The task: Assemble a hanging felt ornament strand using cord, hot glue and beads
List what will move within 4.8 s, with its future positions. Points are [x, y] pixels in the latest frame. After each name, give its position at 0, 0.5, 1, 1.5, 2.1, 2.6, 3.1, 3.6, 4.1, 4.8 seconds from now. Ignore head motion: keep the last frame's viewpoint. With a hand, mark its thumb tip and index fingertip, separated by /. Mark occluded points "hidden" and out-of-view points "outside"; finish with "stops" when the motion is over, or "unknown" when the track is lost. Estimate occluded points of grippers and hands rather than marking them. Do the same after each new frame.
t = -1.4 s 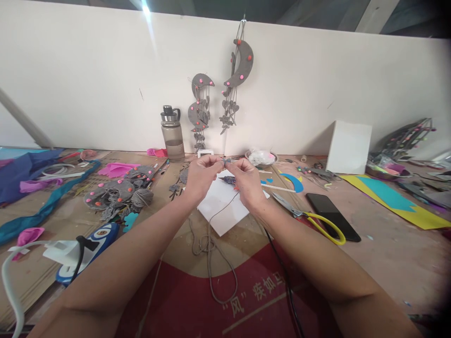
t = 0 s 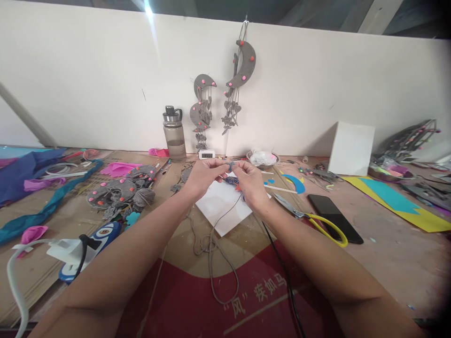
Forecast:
blue hot glue gun: [233, 182] [233, 182] [233, 182] [237, 182] [239, 154] [242, 150] [247, 150] [240, 159] [237, 166] hidden
small blue yarn-wrapped felt piece: [231, 166] [203, 152] [183, 141] [197, 147] [198, 149] [204, 149] [211, 150] [225, 160] [224, 159] [205, 151]
long grey yarn cord: [211, 244] [211, 245] [201, 243] stops
left hand: [231, 166]/[231, 167] [203, 151]/[202, 154] [183, 142]/[183, 143] [197, 147]/[196, 150] [199, 149]/[197, 152] [206, 149]/[203, 156] [210, 151]/[210, 154] [224, 162]/[225, 161] [224, 161]/[222, 163] [205, 148]/[202, 155]
right hand: [233, 165]/[232, 171] [228, 166]/[225, 173] [237, 163]/[234, 177] [239, 189]/[244, 190] [236, 168]/[239, 161] [236, 166]/[241, 160] [241, 161]/[245, 162] [227, 170]/[238, 168] [222, 176]/[235, 174] unknown

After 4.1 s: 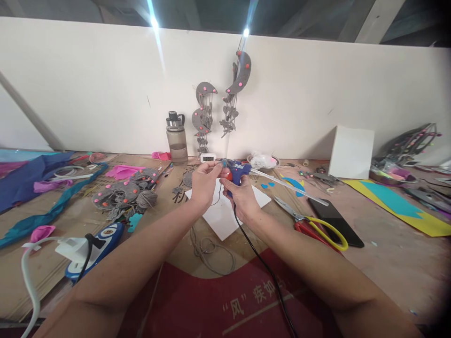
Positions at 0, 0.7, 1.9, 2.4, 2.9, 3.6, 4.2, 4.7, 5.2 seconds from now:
blue hot glue gun: [236, 169] hidden [231, 163] [233, 163] [235, 173] [237, 184] stops
small blue yarn-wrapped felt piece: [224, 162] [205, 154] [207, 155] [208, 157] [206, 156] [216, 157] [228, 166] [228, 170] [229, 173]
left hand: [223, 164]/[222, 166] [206, 151]/[203, 158] [209, 156]/[206, 160] [209, 156]/[206, 160] [207, 156]/[203, 162] [214, 158]/[214, 160] unknown

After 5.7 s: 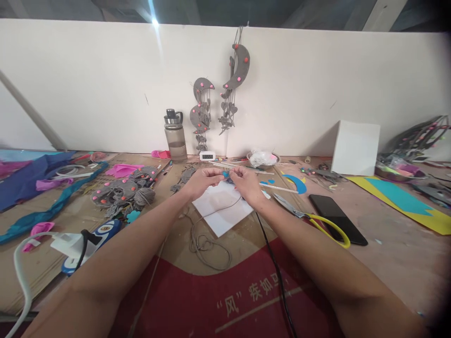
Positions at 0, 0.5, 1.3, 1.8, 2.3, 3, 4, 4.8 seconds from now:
small blue yarn-wrapped felt piece: [225, 175] [217, 184] [220, 185] [220, 186] [221, 187] [219, 186] [218, 187] [209, 181]
left hand: [225, 178]/[226, 177] [221, 190]/[222, 187] [219, 182]/[221, 184] [222, 186]/[219, 188] [220, 188]/[222, 185] [218, 187]/[218, 187] [217, 186]/[216, 187] [210, 179]/[207, 180]
right hand: [231, 172]/[228, 176] [225, 184]/[222, 185] [225, 185]/[222, 185] [226, 186]/[223, 187] [225, 186]/[223, 186] [223, 187]/[221, 186] [224, 188]/[222, 188] [211, 194]/[210, 198]

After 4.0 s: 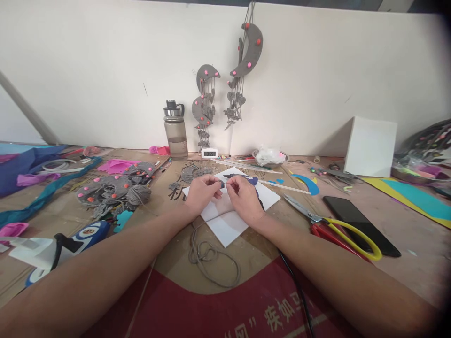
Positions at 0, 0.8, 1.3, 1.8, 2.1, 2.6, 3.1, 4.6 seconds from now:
blue hot glue gun: [247, 179] [247, 179] [246, 180] [244, 181] [248, 169] [234, 171] [229, 174] [230, 173]
small blue yarn-wrapped felt piece: [223, 185] [213, 178] [210, 173] [213, 175] [212, 175] [204, 172] stops
left hand: [221, 184]/[220, 185] [214, 176]/[210, 177] [211, 174]/[207, 177] [213, 175]/[209, 176] [213, 175]/[209, 176] [207, 173]/[201, 173] stops
right hand: [229, 186]/[228, 187] [216, 192]/[215, 197] [208, 214]/[214, 214] [244, 190]/[251, 191] [246, 178]/[249, 180] [231, 186]/[234, 174] [229, 186]/[229, 178] [229, 187]/[231, 180]

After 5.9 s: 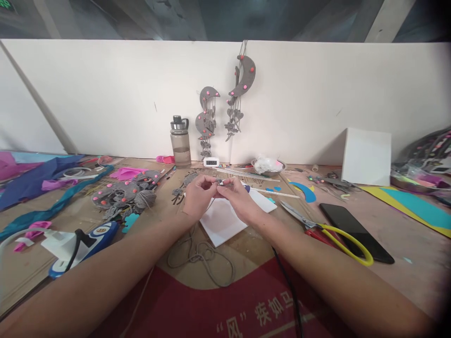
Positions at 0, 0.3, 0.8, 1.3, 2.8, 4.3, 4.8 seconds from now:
right hand: [219, 186]/[226, 183] [224, 185]/[227, 186] [226, 185]/[227, 191] [227, 185]/[227, 193] [226, 188]/[227, 190] [226, 189]/[225, 195] [218, 194]/[218, 210]

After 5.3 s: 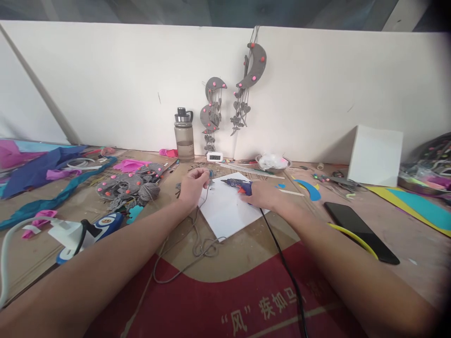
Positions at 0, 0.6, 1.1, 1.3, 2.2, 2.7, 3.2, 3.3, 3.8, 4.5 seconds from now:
blue hot glue gun: [242, 185] [239, 165] [228, 172] [229, 173] [228, 175] [228, 175] [232, 172] [238, 168] [240, 182] hidden
small blue yarn-wrapped felt piece: [211, 174] [208, 175] [203, 168] [204, 169] [207, 172] [207, 172] [204, 171] [205, 171] [215, 174] [225, 178]
left hand: [211, 172]/[209, 175] [209, 172]/[206, 175] [203, 168]/[200, 173] [203, 168]/[201, 173] [207, 170]/[205, 175] [207, 170]/[205, 175] [205, 170]/[202, 174] [205, 170]/[202, 174] [215, 172]/[213, 174] [223, 178]/[222, 178]
right hand: [241, 195]/[252, 194] [238, 182]/[238, 172] [228, 188]/[226, 183] [228, 188]/[227, 184] [227, 189]/[226, 182] [226, 189]/[226, 182] [229, 186]/[228, 181] [234, 183]/[232, 180] [241, 184]/[248, 188] [228, 180]/[229, 178]

